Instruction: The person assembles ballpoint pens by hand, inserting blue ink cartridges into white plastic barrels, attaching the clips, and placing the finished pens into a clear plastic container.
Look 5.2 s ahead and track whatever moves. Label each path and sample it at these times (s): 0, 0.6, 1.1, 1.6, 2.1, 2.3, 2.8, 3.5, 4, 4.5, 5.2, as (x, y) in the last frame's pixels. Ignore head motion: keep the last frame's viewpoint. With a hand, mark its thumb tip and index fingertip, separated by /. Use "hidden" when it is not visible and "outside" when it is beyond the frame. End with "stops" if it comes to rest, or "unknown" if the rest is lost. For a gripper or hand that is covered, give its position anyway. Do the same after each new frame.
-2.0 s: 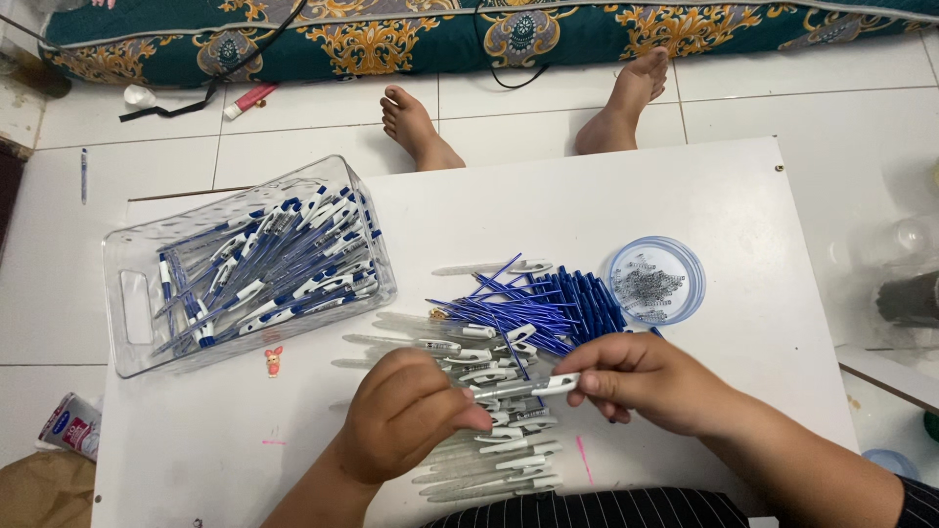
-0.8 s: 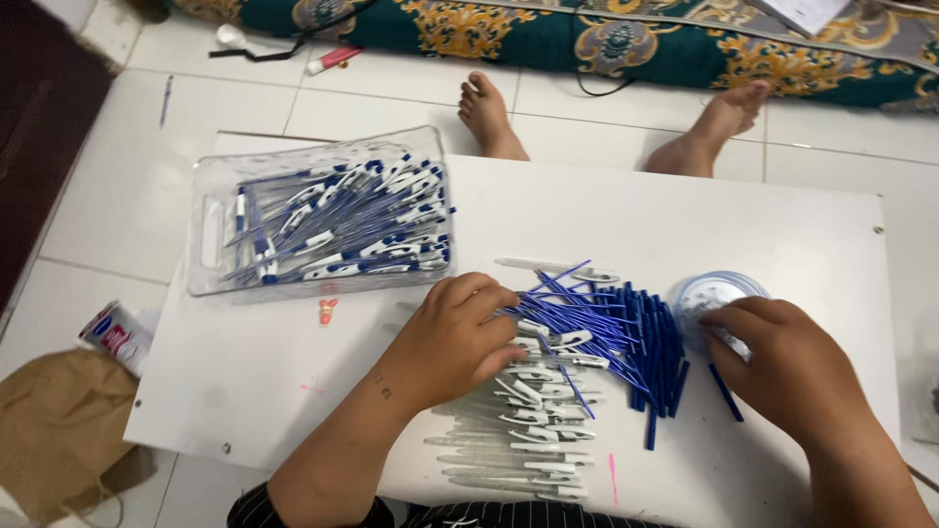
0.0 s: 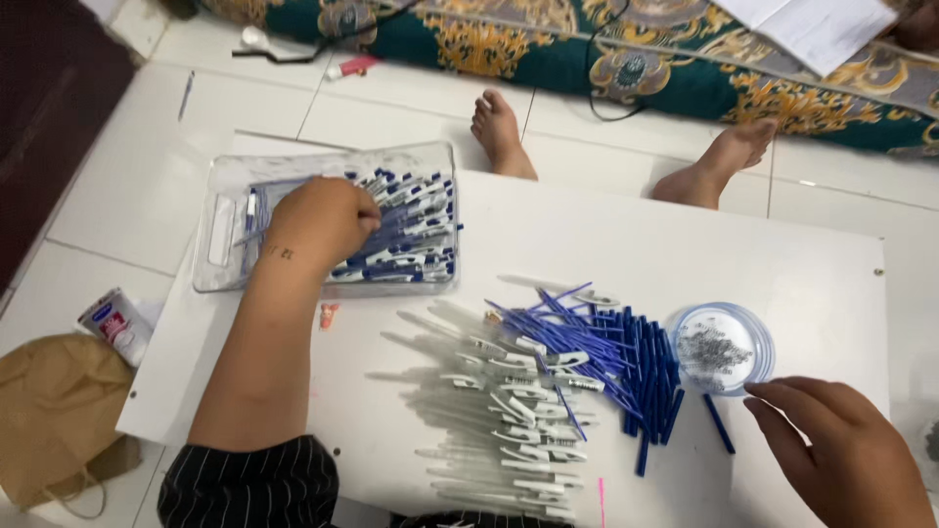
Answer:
clear pen barrel with white clip: hidden (575, 339) (627, 403) (636, 411) (617, 418) (632, 426) (643, 437) (633, 433) (624, 422) (633, 450) (636, 415)
left hand: (375, 221)/(376, 227) (471, 346)/(494, 339) (530, 394)/(566, 376) (568, 408)/(598, 392) (546, 416)/(587, 393) (574, 420)/(616, 395) (613, 434)/(639, 416) (587, 411)/(621, 413) (584, 410)/(614, 401) (595, 424)/(627, 427) (603, 409)/(627, 399)
right hand: (754, 412)/(752, 390) (712, 401)/(718, 372) (715, 441)/(707, 421) (723, 431)/(718, 427) (687, 442)/(692, 423) (679, 450)/(682, 428) (678, 448)/(691, 441) (693, 453)/(684, 440) (671, 441)/(671, 421) (683, 477)/(694, 479) (683, 433)/(695, 419)

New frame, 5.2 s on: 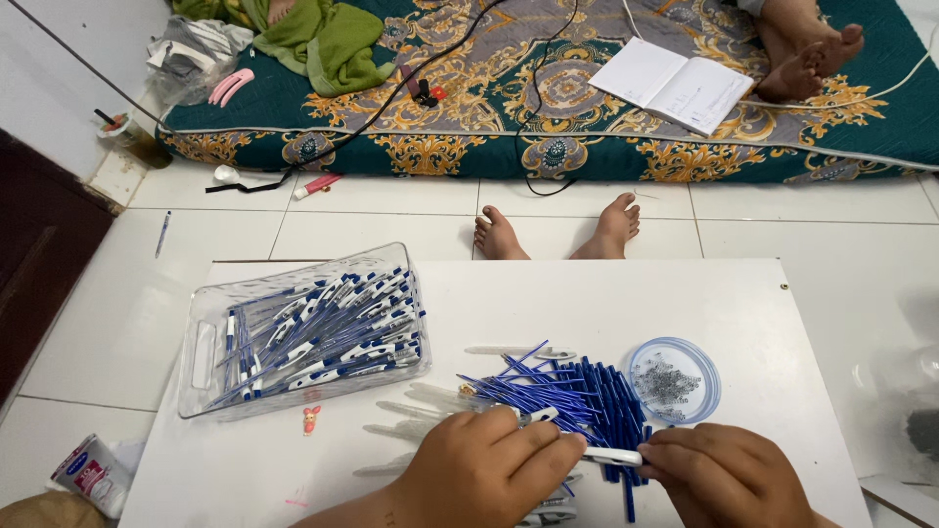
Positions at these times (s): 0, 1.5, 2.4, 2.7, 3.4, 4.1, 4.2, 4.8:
clear pen barrel with white clip: (596, 455) (578, 434) (555, 467) (549, 475) (546, 434) (548, 442) (549, 448) (576, 487)
dark blue pen plunger tube: (646, 461) (663, 448) (681, 450) (680, 453) hidden hidden hidden hidden
thin blue ink cartridge: hidden hidden (605, 461) (608, 466) (601, 425) (635, 395) (583, 392) hidden
left hand: (560, 452)/(578, 439) (536, 436)/(558, 423) (529, 504)/(607, 478) (521, 517)/(600, 477) (510, 466)/(588, 433) (536, 469)/(589, 447) (533, 463)/(593, 451) (533, 470)/(544, 475)
right hand: (646, 465)/(652, 449) (709, 449)/(685, 464) (732, 430)/(716, 473) (736, 430)/(727, 477) (636, 427)/(642, 422) (691, 393)/(682, 410) (630, 410)/(622, 405) (590, 455)/(558, 484)

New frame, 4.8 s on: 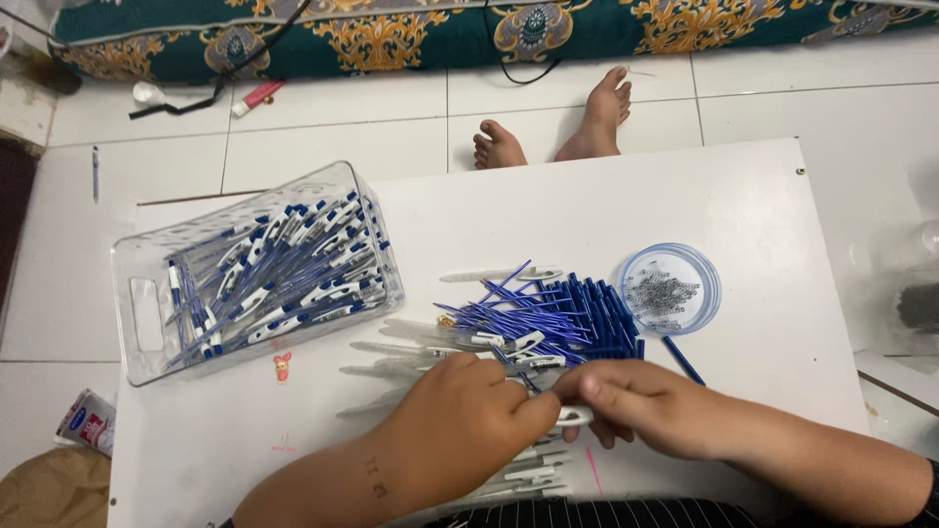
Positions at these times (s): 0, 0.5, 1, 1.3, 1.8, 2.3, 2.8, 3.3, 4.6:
clear pen barrel with white clip: (566, 417) (543, 402) (539, 409) (536, 405) (504, 347) (491, 376) hidden hidden hidden
left hand: (521, 403)/(532, 409) (530, 402)/(536, 398) (526, 393)/(516, 399) (506, 391)/(519, 387) (446, 367)/(487, 333) (460, 383)/(473, 374) (311, 289)/(330, 263) (307, 262)/(306, 263) (468, 381)/(528, 344)
right hand: (580, 384)/(548, 410) (556, 396)/(551, 422) (564, 421)/(533, 410) (563, 410)/(560, 429) (651, 279)/(633, 268) (685, 289)/(678, 275) (700, 277)/(690, 260) (719, 289)/(713, 267) (728, 335)/(718, 362)

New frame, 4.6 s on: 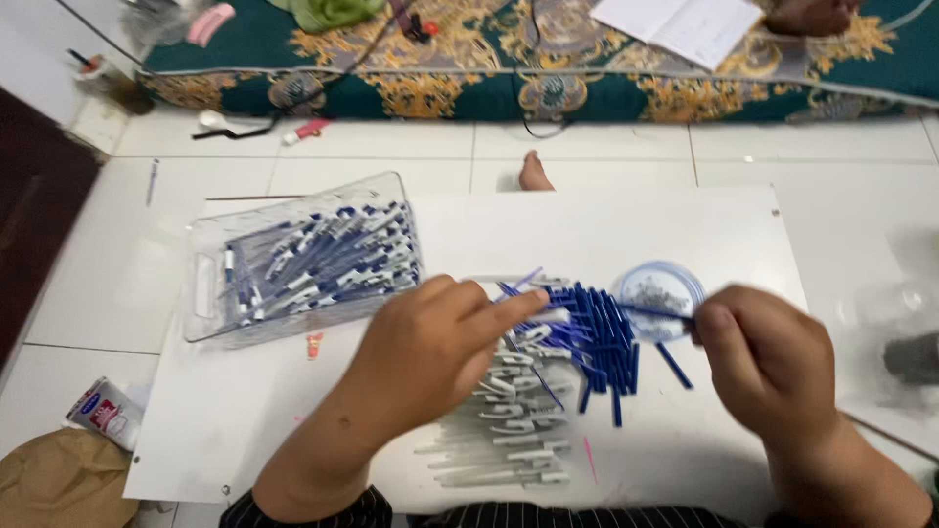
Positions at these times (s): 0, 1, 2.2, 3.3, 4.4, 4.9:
clear pen barrel with white clip: (528, 305) (580, 337) (520, 308) (562, 334) (515, 261) (500, 264)
left hand: (487, 333)/(541, 296) (569, 336)/(579, 350) (498, 326)/(525, 289) (542, 339)/(562, 332) (498, 260)/(508, 256) (330, 230)/(336, 226)
right hand: (706, 305)/(698, 333) (587, 329)/(582, 370) (627, 324)/(607, 323) (586, 344)/(569, 326) (674, 297)/(666, 286) (691, 295)/(685, 284)

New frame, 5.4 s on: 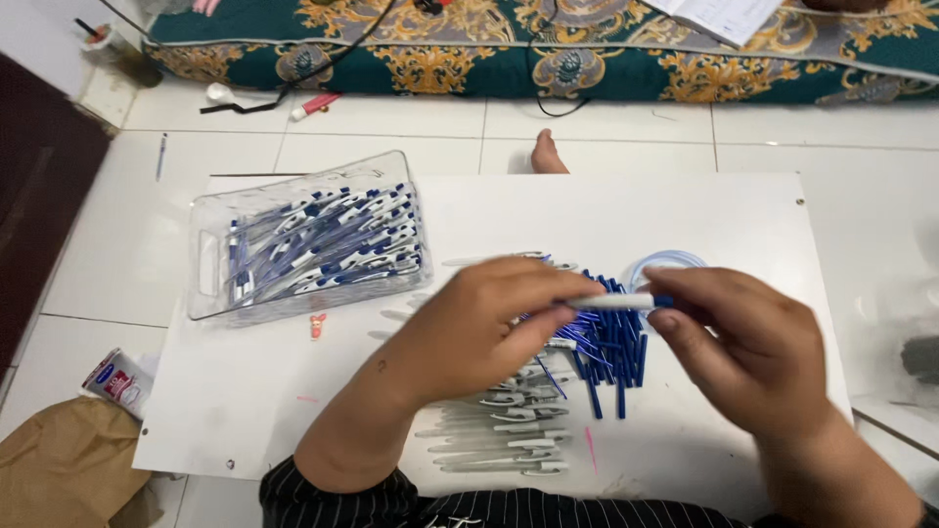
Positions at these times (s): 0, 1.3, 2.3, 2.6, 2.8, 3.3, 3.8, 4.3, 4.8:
clear pen barrel with white clip: (594, 302) (563, 267) (574, 325) (574, 327) (559, 307) (513, 275) (503, 260) (546, 320) (574, 340)
thin blue ink cartridge: hidden hidden hidden hidden (589, 322) (617, 286) (594, 262) (584, 306) hidden
left hand: (563, 310)/(593, 283) (523, 307)/(573, 266) (533, 307)/(564, 312) (545, 307)/(563, 316) (526, 293)/(548, 296) (470, 285)/(494, 269) (478, 263)/(489, 262) (513, 315)/(538, 309) (556, 334)/(583, 334)
right hand: (660, 316)/(658, 275) (679, 309)/(681, 315) (590, 340)/(570, 333) (589, 344)/(572, 329) (598, 336)/(583, 325) (671, 316)/(655, 299) (650, 277)/(633, 263) (621, 317)/(608, 304) (585, 348)/(575, 310)

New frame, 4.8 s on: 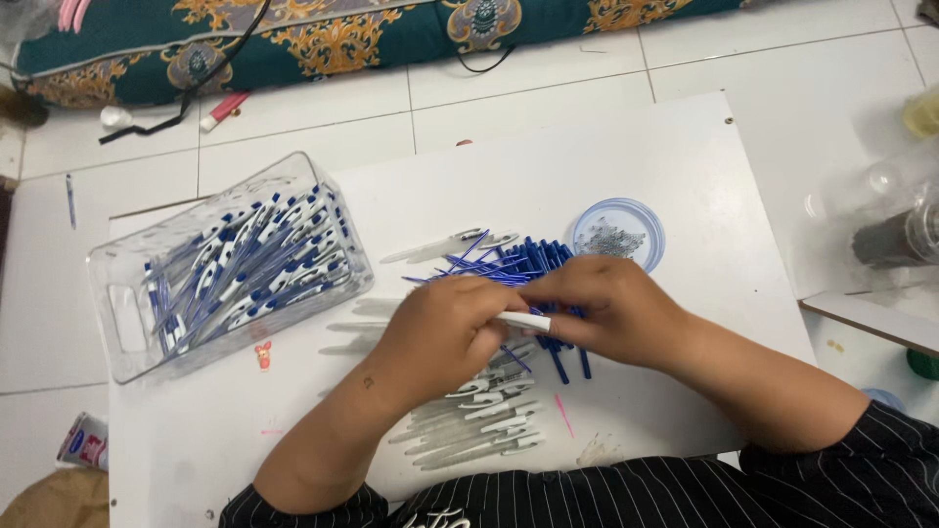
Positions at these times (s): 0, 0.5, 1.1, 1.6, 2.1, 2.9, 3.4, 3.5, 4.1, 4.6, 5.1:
clear pen barrel with white clip: (516, 318) (497, 266) (478, 243) (461, 266) stops
clear pen barrel with white clip: hidden hidden hidden hidden (247, 223) (534, 295) (488, 269) (470, 255) (529, 314) (521, 308) (470, 319)
dark blue pen plunger tube: hidden hidden hidden hidden hidden hidden (626, 263) (596, 271) hidden hidden hidden
left hand: (496, 317)/(523, 312) (505, 281)/(505, 244) (509, 241)/(473, 205) (452, 213)/(423, 180) (240, 244)/(246, 247) (499, 309)/(515, 291) (459, 293)/(467, 270) (448, 285)/(453, 260) (478, 319)/(505, 306) (459, 313)/(477, 317) (446, 333)/(456, 306)
right hand: (530, 323)/(513, 287) (585, 268)/(569, 252) (623, 251)/(614, 237) (672, 219)/(666, 210) (654, 227)/(651, 223) (609, 281)/(610, 303) (685, 239)/(668, 272) (623, 277)/(615, 266) (592, 265)/(556, 287) (561, 304)/(561, 322) (591, 300)/(588, 301)

